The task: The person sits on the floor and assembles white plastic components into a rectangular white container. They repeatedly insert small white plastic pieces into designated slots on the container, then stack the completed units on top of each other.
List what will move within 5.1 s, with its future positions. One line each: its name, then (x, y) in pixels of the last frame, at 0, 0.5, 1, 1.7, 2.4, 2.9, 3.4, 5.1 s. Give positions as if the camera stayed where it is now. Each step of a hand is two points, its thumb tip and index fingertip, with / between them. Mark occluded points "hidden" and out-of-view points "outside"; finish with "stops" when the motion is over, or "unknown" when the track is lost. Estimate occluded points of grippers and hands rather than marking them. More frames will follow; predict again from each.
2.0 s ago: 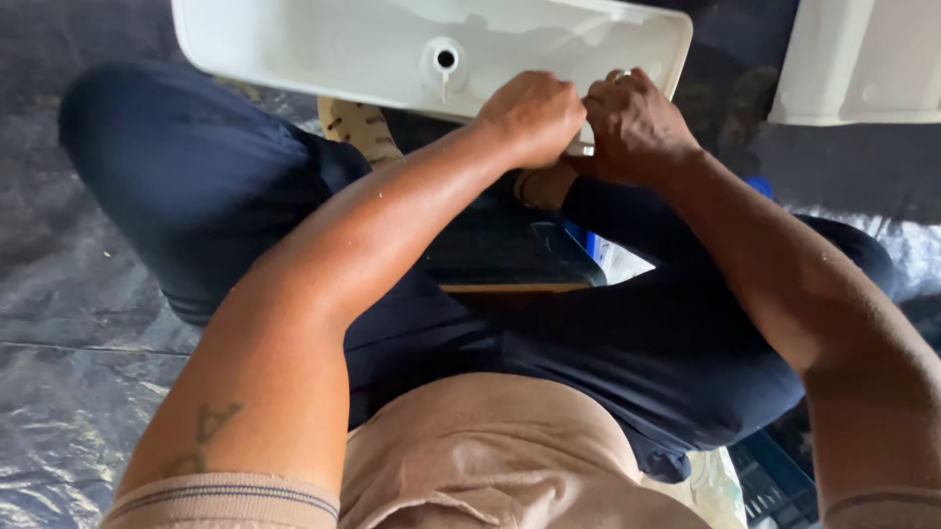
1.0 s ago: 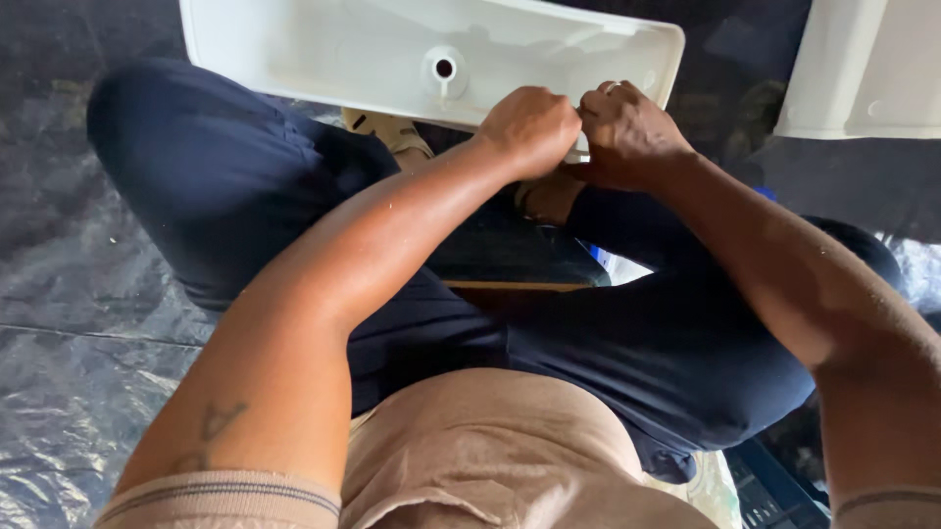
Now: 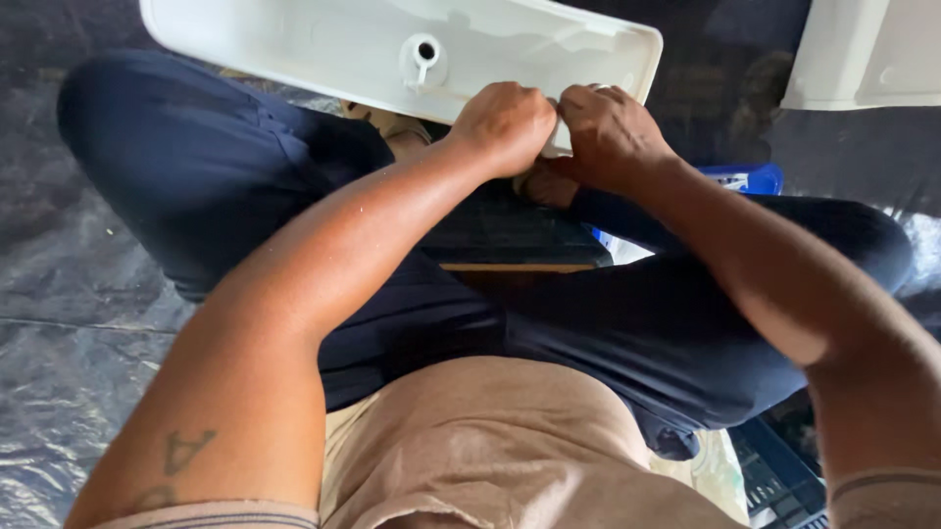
white plastic cistern tank: (409, 51) (398, 31) (419, 43) (426, 69) outside outside outside (270, 37)
left hand: (524, 129)/(520, 136) (519, 113)/(526, 108) (535, 127)/(535, 121) (554, 192)/(527, 154) (439, 37)/(417, 26) outside outside (536, 77)/outside
right hand: (546, 164)/(562, 115) (549, 139)/(558, 89) (538, 161)/(548, 59) (546, 194)/(555, 84) (673, 30)/outside outside (745, 29)/(767, 21) outside

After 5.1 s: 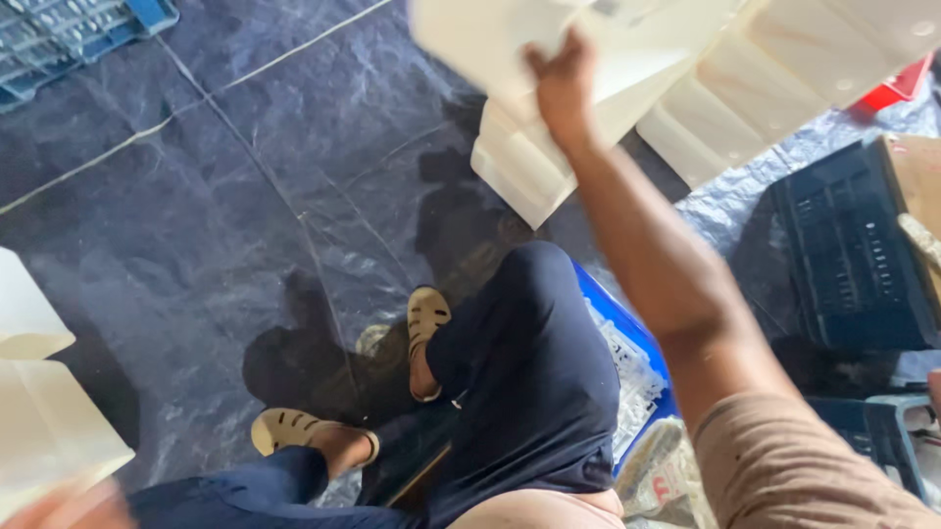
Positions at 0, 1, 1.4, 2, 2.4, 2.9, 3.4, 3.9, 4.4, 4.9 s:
white plastic cistern tank: (566, 44) (324, 308) (327, 328) (300, 345) (298, 342) (305, 335) (322, 333) (320, 339) (338, 340) (342, 348)
long white plastic lever arm: hidden hidden hidden hidden hidden (620, 382) (677, 437) (649, 412) (613, 378) (564, 333)
left hand: (236, 392)/(55, 394) (238, 428)/(231, 405) (288, 398)/(250, 383) (304, 403)/(308, 390) (305, 413)/(309, 396) (328, 405)/(308, 383) (320, 408)/(301, 388) (285, 393)/(282, 390) (307, 377)/(305, 374) (381, 384)/(374, 374)
right hand: (523, 49)/(551, 22) (404, 318)/(387, 295) (401, 322)/(399, 318) (615, 343)/(617, 337) (570, 410)/(589, 398) (608, 397)/(610, 390) (664, 459)/(674, 477) (679, 505)/(680, 486) (721, 524)/(737, 523) (538, 337)/(531, 335)

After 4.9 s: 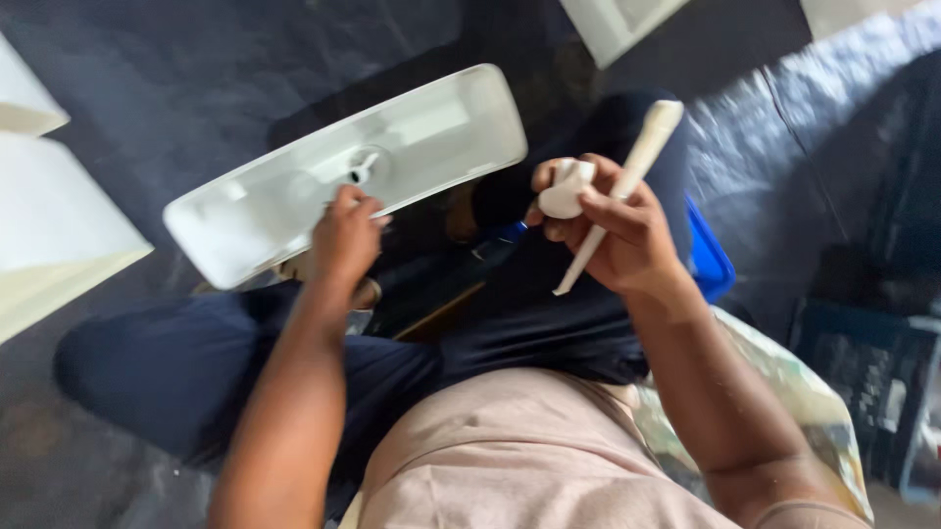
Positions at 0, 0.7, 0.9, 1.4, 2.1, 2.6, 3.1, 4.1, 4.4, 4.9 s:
white plastic cistern tank: (346, 173) (349, 200) (348, 198) (342, 200) (346, 192) (345, 124) (295, 130) (343, 174) (341, 174) (330, 172)
long white plastic lever arm: (620, 191) (468, 165) (456, 179) (434, 199) (446, 120) (462, 91) (470, 72) (420, 150) (406, 174) (439, 160)
small white plastic flush handle: (563, 191) (450, 205) (429, 208) (475, 209) (519, 168) (525, 156) (528, 150) (500, 170) (465, 162) (482, 155)
left hand: (387, 220)/(381, 208) (401, 232)/(392, 204) (463, 244)/(421, 204) (404, 224)/(415, 196) (290, 163)/(268, 163) (289, 132)/(302, 117) (315, 161)/(328, 129) (372, 192)/(364, 206) (368, 208)/(361, 206) (443, 218)/(415, 157)
right hand: (585, 191)/(576, 187) (431, 159)/(444, 175) (427, 171)/(427, 190) (456, 174)/(461, 181) (506, 130)/(501, 113) (527, 111)/(524, 92) (526, 105)/(524, 85) (481, 143)/(476, 137) (452, 141)/(449, 141) (455, 139)/(451, 141)

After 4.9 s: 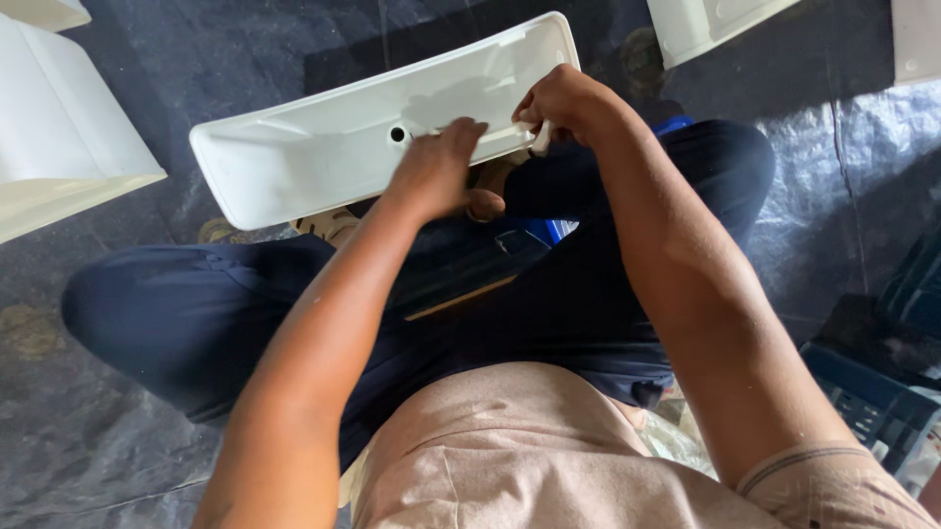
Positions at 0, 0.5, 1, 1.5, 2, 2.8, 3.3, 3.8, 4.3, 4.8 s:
white plastic cistern tank: (385, 125) (385, 130) (391, 133) (384, 131) (383, 140) (372, 127) (363, 129) (358, 132) (356, 127) (353, 122)
long white plastic lever arm: (497, 135) (504, 130) (505, 125) (455, 125) (464, 126) (434, 143) (425, 140) (418, 140) (412, 137) (406, 138)
small white plastic flush handle: (541, 140) (549, 144) (551, 142) (553, 140) (556, 138) (551, 212) (529, 176) (520, 147) (506, 146) (499, 146)
left hand: (489, 196)/(474, 128) (476, 163)/(493, 126) (495, 171)/(494, 117) (479, 165)/(482, 107) (492, 172)/(497, 124) (486, 145)/(508, 104) (483, 145)/(505, 102) (473, 148)/(499, 100) (472, 151)/(493, 101) (476, 157)/(492, 101)
right hand: (518, 117)/(512, 118) (521, 145)/(508, 119) (525, 127)/(510, 114) (510, 115)/(492, 110) (518, 119)/(509, 117) (544, 206)/(554, 180) (528, 196)/(527, 170) (522, 160)/(541, 134) (519, 151)/(512, 132) (517, 148)/(509, 136)

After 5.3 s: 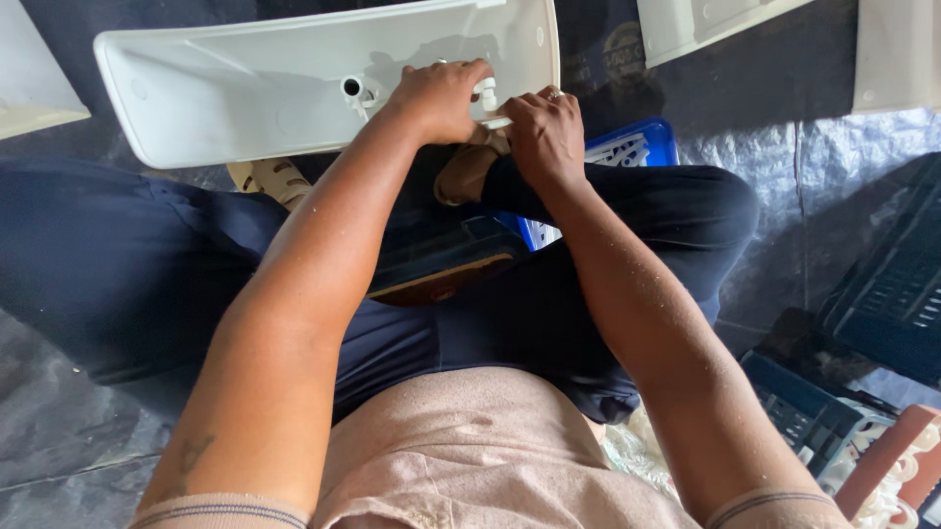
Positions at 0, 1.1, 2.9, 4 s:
white plastic cistern tank: (326, 81) (321, 85) (358, 85) (326, 85)
long white plastic lever arm: (385, 103) (379, 101) (355, 109) (378, 112)
small white plastic flush handle: (496, 122) (486, 127) (468, 126) (476, 143)
left hand: (487, 142)/(485, 75) (480, 91)/(487, 80) (453, 140)/(442, 95) (467, 157)/(454, 105)
right hand: (512, 125)/(506, 115) (495, 130)/(497, 117) (799, 240)/(800, 245) (742, 230)/(746, 221)

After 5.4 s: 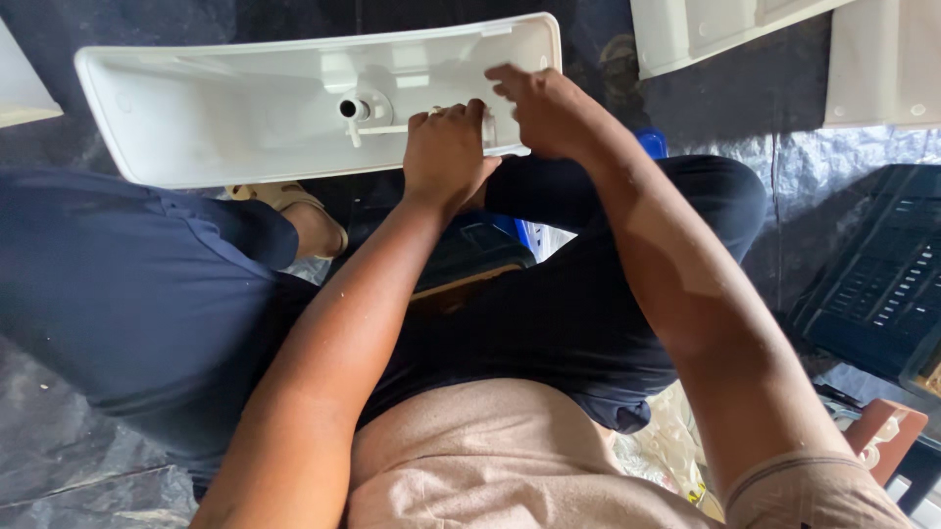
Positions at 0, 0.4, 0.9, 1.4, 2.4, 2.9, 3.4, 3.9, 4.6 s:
white plastic cistern tank: (321, 103) (321, 95) (323, 98) (320, 100) (330, 110) (329, 111) (332, 99) (335, 108) (360, 92)
left hand: (497, 159)/(477, 114) (466, 125)/(475, 107) (469, 127)/(475, 121) (466, 129)/(462, 138) (468, 148)/(470, 139) (468, 152)/(467, 160) (461, 143)/(477, 118) (468, 153)/(472, 156) (473, 145)/(473, 147)
right hand: (514, 122)/(488, 77) (498, 156)/(498, 114) (497, 164)/(506, 122) (490, 166)/(500, 119) (488, 176)/(497, 129) (497, 181)/(501, 135) (498, 171)/(503, 120) (496, 179)/(507, 131) (490, 175)/(493, 122)

